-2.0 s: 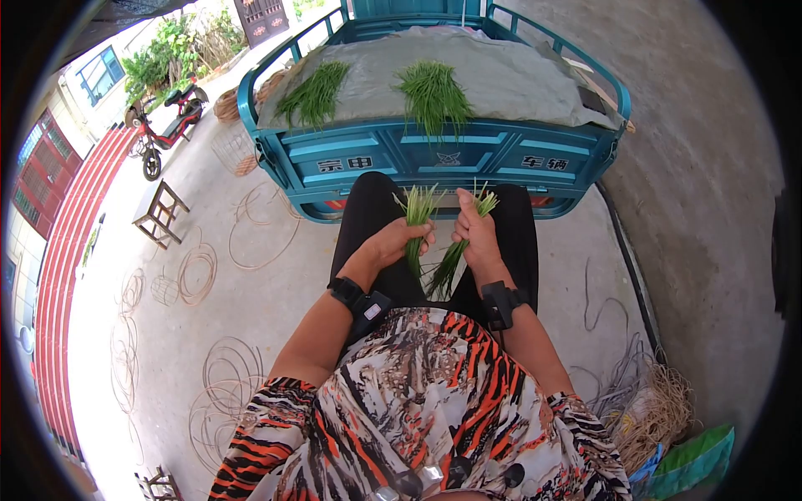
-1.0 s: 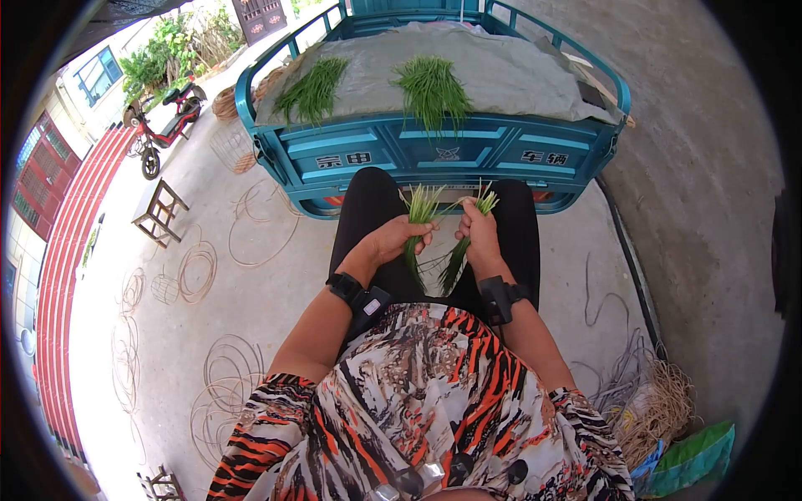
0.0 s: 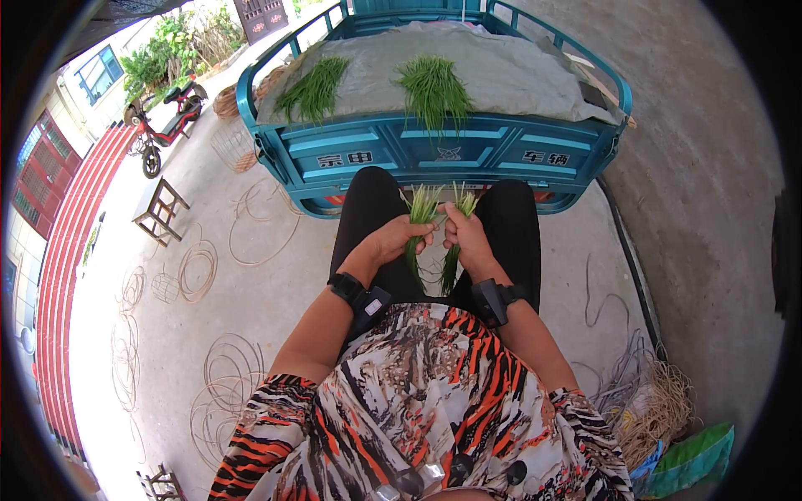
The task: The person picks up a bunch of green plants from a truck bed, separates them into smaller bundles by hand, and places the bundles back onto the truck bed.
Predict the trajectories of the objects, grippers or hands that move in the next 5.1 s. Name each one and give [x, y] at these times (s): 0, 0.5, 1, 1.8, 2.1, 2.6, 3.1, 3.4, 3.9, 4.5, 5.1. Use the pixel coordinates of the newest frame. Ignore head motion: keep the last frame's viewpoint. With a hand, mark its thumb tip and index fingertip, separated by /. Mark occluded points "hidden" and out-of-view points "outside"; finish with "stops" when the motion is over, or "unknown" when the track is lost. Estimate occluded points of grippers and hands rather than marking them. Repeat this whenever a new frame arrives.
right hand: [450, 204]/[443, 213] [474, 198]/[463, 206] [438, 215]/[434, 220] [445, 211]/[439, 219] [456, 205]/[447, 212] [473, 200]/[463, 204] stops

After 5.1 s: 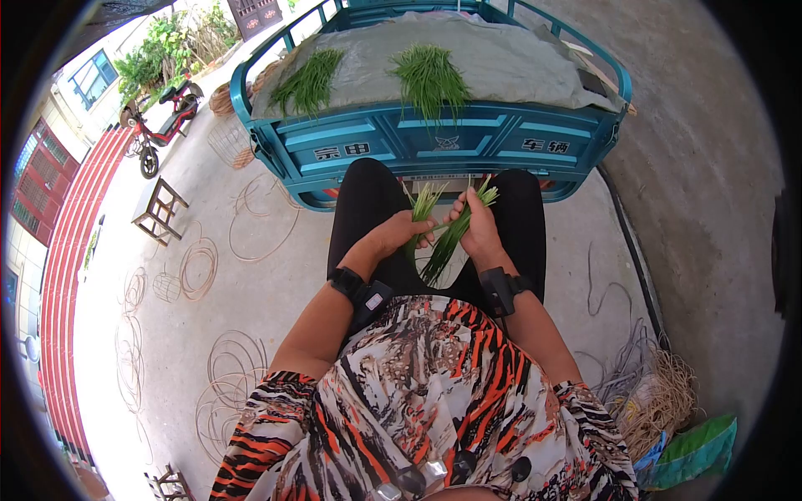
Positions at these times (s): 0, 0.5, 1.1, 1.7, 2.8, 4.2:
left hand: [432, 223]/[435, 227] [433, 223]/[435, 228] [434, 224]/[436, 228] [422, 205]/[428, 209] [429, 206]/[433, 214] [426, 206]/[427, 214]
right hand: [472, 189]/[462, 199] [474, 187]/[463, 196] [473, 184]/[462, 191] [477, 186]/[467, 195] [449, 199]/[449, 208] [440, 204]/[450, 214]

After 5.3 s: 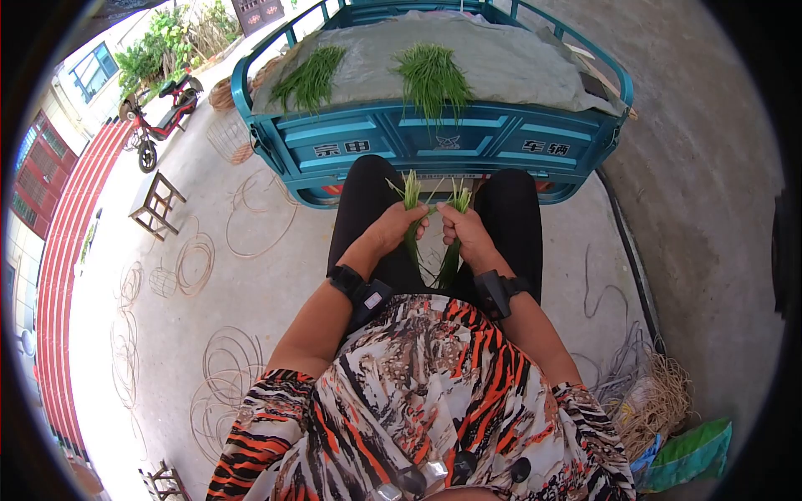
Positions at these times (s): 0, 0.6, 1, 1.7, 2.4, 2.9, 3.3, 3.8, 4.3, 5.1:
left hand: [428, 208]/[427, 215] [432, 216]/[432, 223] [431, 214]/[430, 226] [427, 205]/[430, 211] [430, 205]/[435, 212] [432, 203]/[437, 201] [429, 198]/[437, 193] [431, 200]/[438, 202] [432, 201]/[434, 212] [437, 212]/[432, 227]
right hand: [441, 204]/[451, 214] [442, 206]/[450, 217] [442, 205]/[450, 215] [458, 194]/[449, 202] [461, 194]/[453, 202] [436, 205]/[433, 218] [433, 206]/[434, 217] [450, 192]/[438, 197] [472, 185]/[459, 191] [442, 199]/[438, 216]

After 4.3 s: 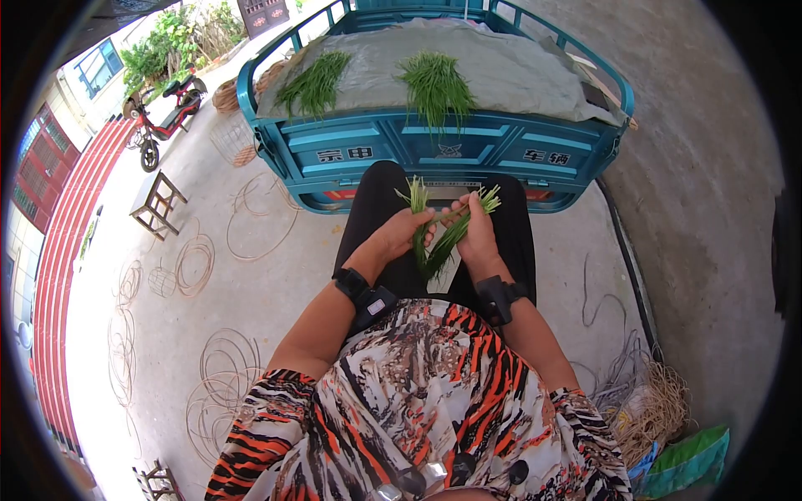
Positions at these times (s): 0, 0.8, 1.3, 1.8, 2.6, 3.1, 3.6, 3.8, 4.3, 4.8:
left hand: [433, 208]/[435, 219] [438, 219]/[433, 234] [440, 224]/[441, 232] [437, 231]/[435, 237] [437, 234]/[435, 240] [438, 235]/[437, 240] stops
right hand: [473, 194]/[460, 199] [444, 207]/[440, 224] [437, 213]/[431, 218] [440, 212]/[438, 223] [441, 214]/[442, 226] [442, 215]/[444, 229] stops

